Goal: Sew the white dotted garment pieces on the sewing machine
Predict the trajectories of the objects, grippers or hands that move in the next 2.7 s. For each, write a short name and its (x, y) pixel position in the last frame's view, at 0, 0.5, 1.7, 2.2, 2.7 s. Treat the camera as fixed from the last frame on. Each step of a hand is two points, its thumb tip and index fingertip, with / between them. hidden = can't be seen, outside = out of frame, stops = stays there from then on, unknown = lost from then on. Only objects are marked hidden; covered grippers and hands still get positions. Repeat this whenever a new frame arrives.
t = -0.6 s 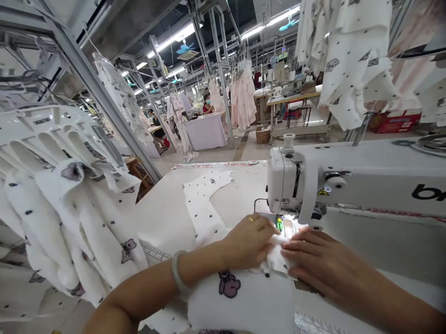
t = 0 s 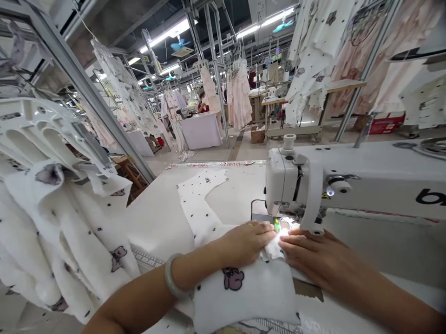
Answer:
small white dotted fabric piece with bear print: (233, 267) (235, 272) (233, 240) (235, 241) (212, 227)
left hand: (263, 244)/(279, 237) (271, 252)/(278, 254) (263, 231)/(275, 232) (261, 226)/(272, 223) (174, 241)/(174, 246)
right hand: (291, 256)/(278, 246) (302, 254)/(282, 251) (292, 255)/(280, 240) (294, 253)/(286, 245) (279, 296)/(261, 260)

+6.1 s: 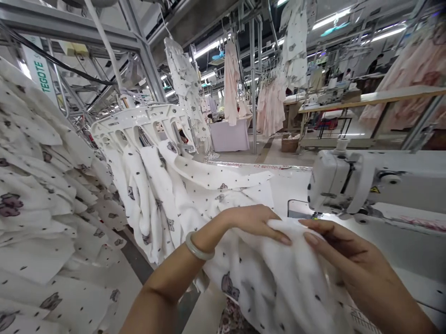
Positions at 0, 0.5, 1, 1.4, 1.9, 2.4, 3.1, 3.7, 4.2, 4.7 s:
large white dotted garment piece: (254, 264) (257, 237) (268, 255) (270, 247) (272, 246) (270, 244) (269, 247) (275, 248) stops
left hand: (294, 245)/(285, 239) (260, 162)/(255, 157) (288, 207)/(290, 207) (296, 216)/(287, 213) (311, 225)/(305, 225) (312, 234)/(306, 230) (314, 234)/(307, 226) (315, 233)/(307, 228) (309, 227)/(305, 227) (308, 223)/(304, 225)

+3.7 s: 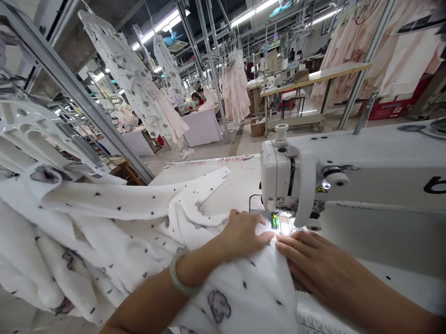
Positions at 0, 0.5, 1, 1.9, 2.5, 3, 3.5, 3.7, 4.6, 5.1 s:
large white dotted garment piece: (220, 286) (221, 281) (224, 279) (196, 267) (194, 254) (209, 266) (216, 272) (207, 253) stops
left hand: (273, 235)/(266, 228) (269, 226)/(264, 228) (267, 222)/(264, 225) (270, 267)/(274, 268) (278, 275)/(288, 268) (279, 248)/(282, 236) (250, 230)/(262, 228) (273, 237)/(263, 232) (271, 250)/(274, 257) (283, 253)/(277, 264)
right hand: (286, 260)/(275, 249) (292, 249)/(279, 247) (289, 247)/(272, 234) unknown

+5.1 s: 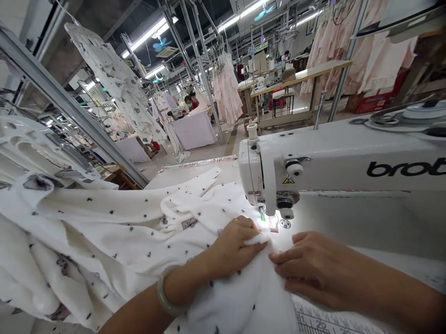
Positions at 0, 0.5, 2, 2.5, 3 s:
left hand: (267, 244)/(262, 255) (257, 263)/(269, 257) (265, 239)/(265, 247) (256, 253)/(272, 246) (251, 239)/(265, 234)
right hand: (282, 280)/(295, 291) (279, 263)/(276, 266) unknown

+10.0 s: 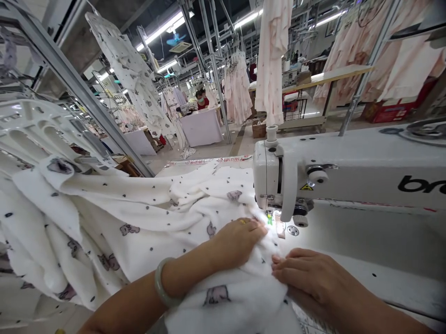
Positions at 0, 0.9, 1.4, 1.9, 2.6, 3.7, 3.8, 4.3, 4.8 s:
large white dotted garment piece: (195, 234) (194, 238) (194, 238) (194, 235) (196, 230) (199, 226) (199, 225) stops
left hand: (249, 238)/(267, 232) (267, 259)/(267, 255) (269, 245)/(258, 254) (265, 261)/(273, 258) (266, 253)/(271, 250) (264, 249)/(269, 245) (264, 248)/(268, 244) (263, 234)/(267, 230) (260, 236)/(266, 231)
right hand: (277, 272)/(283, 290) (282, 248)/(278, 255) (282, 273)/(283, 284) (283, 277)/(293, 294) (280, 249)/(266, 237) (286, 246)/(275, 242) (284, 247)/(269, 239) (282, 251)/(274, 246) (281, 257)/(273, 255)

